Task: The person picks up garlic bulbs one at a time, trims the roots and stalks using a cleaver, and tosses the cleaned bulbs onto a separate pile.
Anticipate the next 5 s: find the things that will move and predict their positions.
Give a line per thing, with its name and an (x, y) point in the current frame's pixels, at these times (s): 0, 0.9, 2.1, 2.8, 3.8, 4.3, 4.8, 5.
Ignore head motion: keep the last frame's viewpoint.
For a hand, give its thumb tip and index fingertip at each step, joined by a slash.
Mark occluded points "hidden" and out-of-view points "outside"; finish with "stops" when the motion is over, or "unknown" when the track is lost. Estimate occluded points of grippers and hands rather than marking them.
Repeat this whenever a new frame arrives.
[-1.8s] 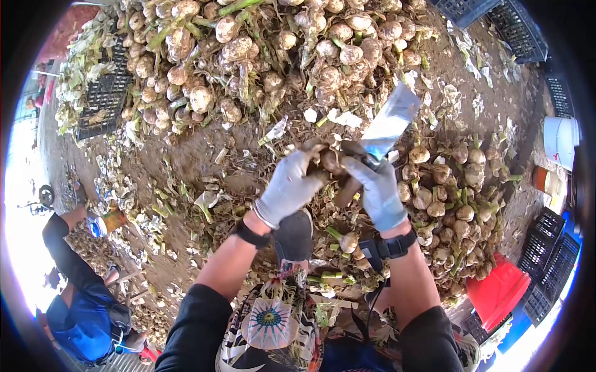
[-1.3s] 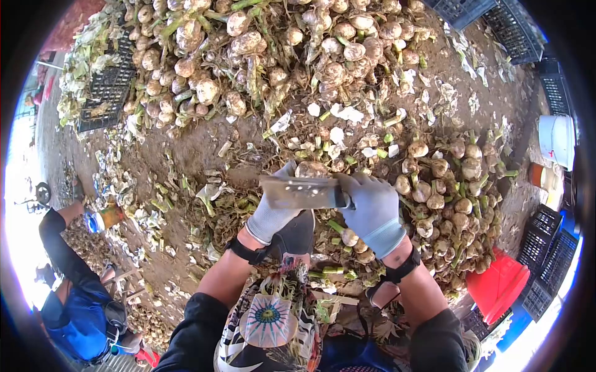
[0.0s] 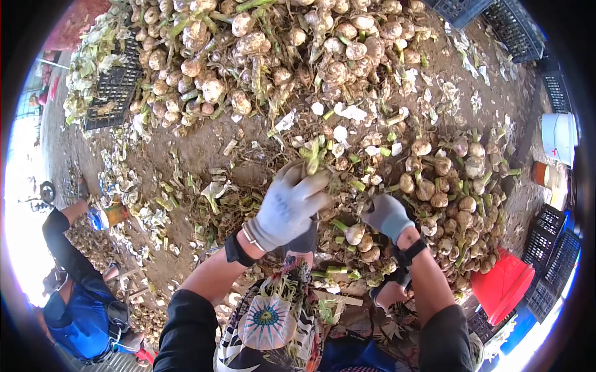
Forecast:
steel cleaver: hidden (359, 131) (360, 174) hidden (364, 143) (394, 129) (411, 108) (412, 127)
garlic bulb with stalk: hidden (327, 176) (326, 221) (404, 196) hidden hidden hidden hidden
garlic bulb with stalk: hidden (325, 45) (325, 45) (325, 45) (325, 45) (323, 51) (315, 86) (317, 106)
left hand: (314, 206)/(325, 199) (335, 189)/(335, 172) (328, 230)/(324, 215) (396, 195)/(401, 174) (314, 76)/(298, 57) (324, 69)/(308, 53) (321, 104)/(326, 93) (324, 122)/(330, 106)
right hand: (365, 213)/(367, 210) (332, 172)/(330, 161) (348, 197)/(348, 199) (377, 198)/(362, 197) (342, 170)/(343, 165) (362, 158)/(361, 152) (373, 126)/(375, 124) (374, 144)/(375, 140)

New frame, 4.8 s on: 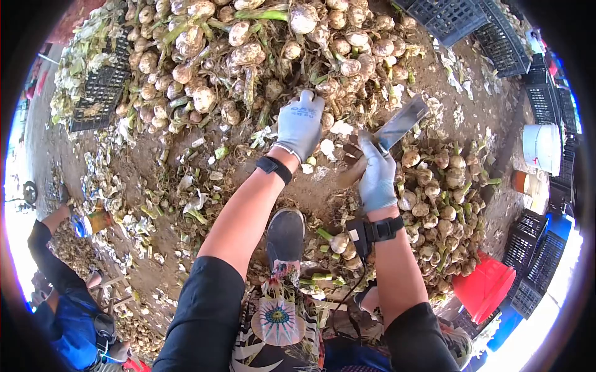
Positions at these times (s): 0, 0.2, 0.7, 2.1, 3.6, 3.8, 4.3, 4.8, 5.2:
steel cleaver: (399, 126) (398, 143) (341, 184) (350, 190) (340, 193) (326, 190) (344, 176) (347, 147) (297, 206)
garlic bulb with stalk: (307, 100) (308, 121) (310, 178) (437, 231) hidden hidden hidden hidden hidden
small garlic bulb: hidden (298, 102) (298, 102) (298, 102) (311, 213) (300, 219) hidden hidden hidden
garlic bulb with stalk: (274, 89) (274, 89) (274, 89) (274, 89) (274, 89) (274, 89) (274, 89) (310, 188) (308, 188)
left hand: (312, 118)/(317, 107) (313, 135)/(320, 121) (317, 199)/(312, 167) (344, 152)/(326, 126) (310, 220)/(318, 207) (306, 229)/(313, 218) (285, 121)/(260, 114) (316, 203)/(314, 183) (302, 213)/(296, 178)
right hand: (361, 142)/(363, 139) (362, 159)/(362, 155) (326, 192)/(331, 179) (338, 216)/(340, 208) (333, 206)/(334, 198) (335, 215)/(340, 214) (329, 205)/(329, 199) (326, 182)/(325, 172) (332, 212)/(333, 203)

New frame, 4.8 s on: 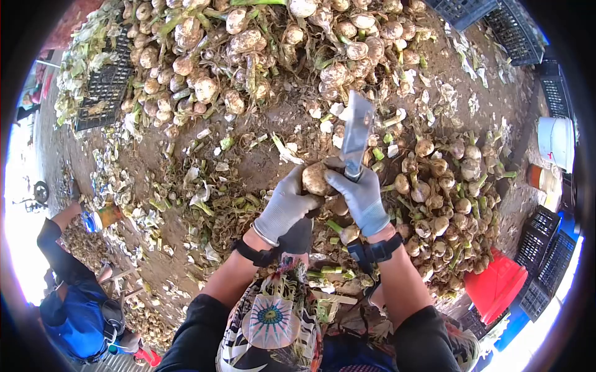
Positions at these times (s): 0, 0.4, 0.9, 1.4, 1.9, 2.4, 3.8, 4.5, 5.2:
steel cleaver: (356, 135) (302, 198) (347, 176) (349, 171) (352, 166) (362, 159) (332, 154) (287, 194) (345, 181)
garlic bulb with stalk: (317, 179) (314, 179) (318, 215) (303, 190) hidden hidden hidden hidden hidden
dirty garlic bulb with stalk: (246, 41) (246, 41) (246, 41) (246, 41) (246, 41) (246, 41) (290, 174) (290, 185) (303, 211)
left hand: (322, 195)/(321, 173) (309, 205)/(302, 168) (321, 230)/(318, 190) (311, 218)/(324, 212) (273, 110)/(254, 100) (272, 108)/(274, 91) (301, 192)/(296, 166) (299, 208)/(294, 181) (311, 222)/(312, 197)
right hand: (333, 172)/(332, 162) (339, 205)/(340, 195) (360, 199)/(360, 191) (357, 216)/(361, 213) (339, 199)/(342, 196) (347, 192)/(348, 190) (313, 195)/(318, 175) (322, 206)/(325, 198) (344, 206)/(345, 194)

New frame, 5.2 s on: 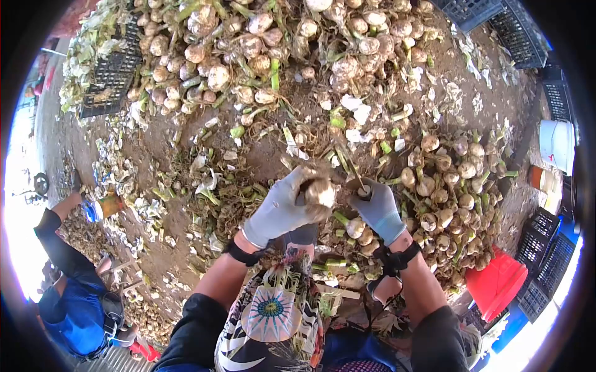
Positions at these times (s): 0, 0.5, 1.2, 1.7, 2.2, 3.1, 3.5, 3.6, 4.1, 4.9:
steel cleaver: (354, 171) (363, 159) (380, 139) (299, 192) (295, 196) (368, 160) (364, 160) (356, 162) (329, 159) (313, 199)
dirty garlic bulb with stalk: (319, 193) (376, 211) hidden hidden hidden hidden hidden hidden hidden hidden
garlic bulb with stalk: (266, 96) (266, 96) (308, 142) (309, 168) (306, 174) (431, 198) hidden hidden hidden hidden
left hand: (323, 208)/(325, 182) (355, 235)/(374, 227) (314, 159)/(299, 134) (315, 190)/(304, 153) (286, 193)/(302, 170) (354, 199)/(359, 183) (290, 186)/(286, 172) (312, 193)/(311, 179) (297, 186)/(299, 172) (249, 227)/(260, 230)
right hand: (352, 196)/(353, 185) (356, 218)/(353, 215) (340, 172)/(340, 162) (337, 195)/(336, 180) (333, 198)/(329, 185) (357, 196)/(353, 189) (354, 180)/(362, 171) (349, 183)/(355, 174) (304, 195)/(305, 180) (292, 244)/(291, 235)

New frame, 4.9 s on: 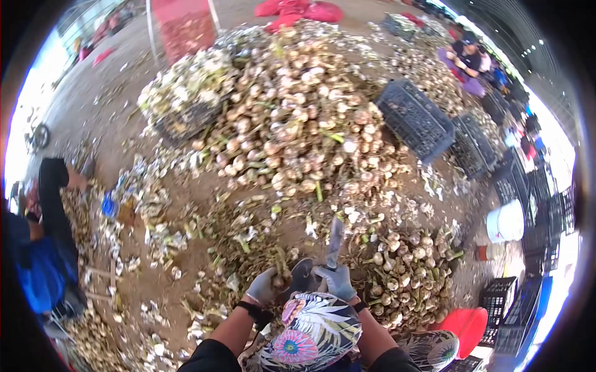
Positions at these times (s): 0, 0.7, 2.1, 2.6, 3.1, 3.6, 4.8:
steel cleaver: (334, 244) (387, 256) (368, 226) (332, 239) (341, 239) (325, 242) hidden
garlic bulb with stalk: hidden hidden (303, 226) (322, 240) (320, 239) (330, 249) (313, 242)
left hand: (278, 267)/(287, 269) (372, 167)/(355, 151) (306, 233)/(301, 215) (322, 238)/(316, 240) (325, 249)/(322, 236) (332, 254)/(333, 245) (319, 224)/(315, 239)
right hand: (317, 270)/(316, 266) (367, 270)/(366, 269) (350, 243)/(349, 240) (330, 243)/(333, 232) (333, 244)/(335, 238) (341, 256)/(341, 250) (329, 279)/(333, 279)

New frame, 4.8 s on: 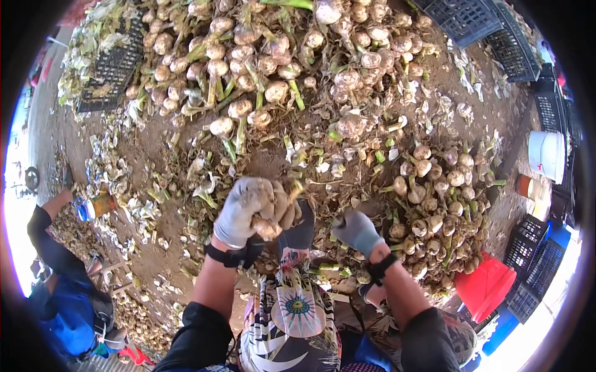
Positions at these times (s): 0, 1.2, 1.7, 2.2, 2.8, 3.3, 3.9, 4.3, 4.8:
steel cleaver: hidden (318, 195) (307, 195) (346, 179) (355, 176) (363, 173) (362, 136) (295, 192) (344, 179)
large garlic bulb: (351, 126) (322, 174) (319, 185) (318, 192) (310, 197) hidden hidden hidden hidden
garlic bulb with stalk: (260, 118) (260, 118) (260, 118) (260, 118) (260, 118) (260, 118) (317, 170) (310, 174) (315, 196)
left hand: (274, 185)/(274, 210) (323, 208)/(315, 168) (315, 225)/(314, 173) (323, 211)/(325, 181) (320, 208)/(314, 204) (322, 148)/(324, 126) (329, 190)/(322, 157) (313, 203)/(296, 163) (322, 216)/(319, 186)
right hand: (329, 229)/(335, 226) (356, 196)/(354, 188) (349, 202)/(349, 197) (353, 201)/(354, 191) (350, 214)/(356, 215) (344, 201)/(346, 199) (336, 173)/(334, 166) (335, 201)/(335, 192) (353, 198)/(354, 190)

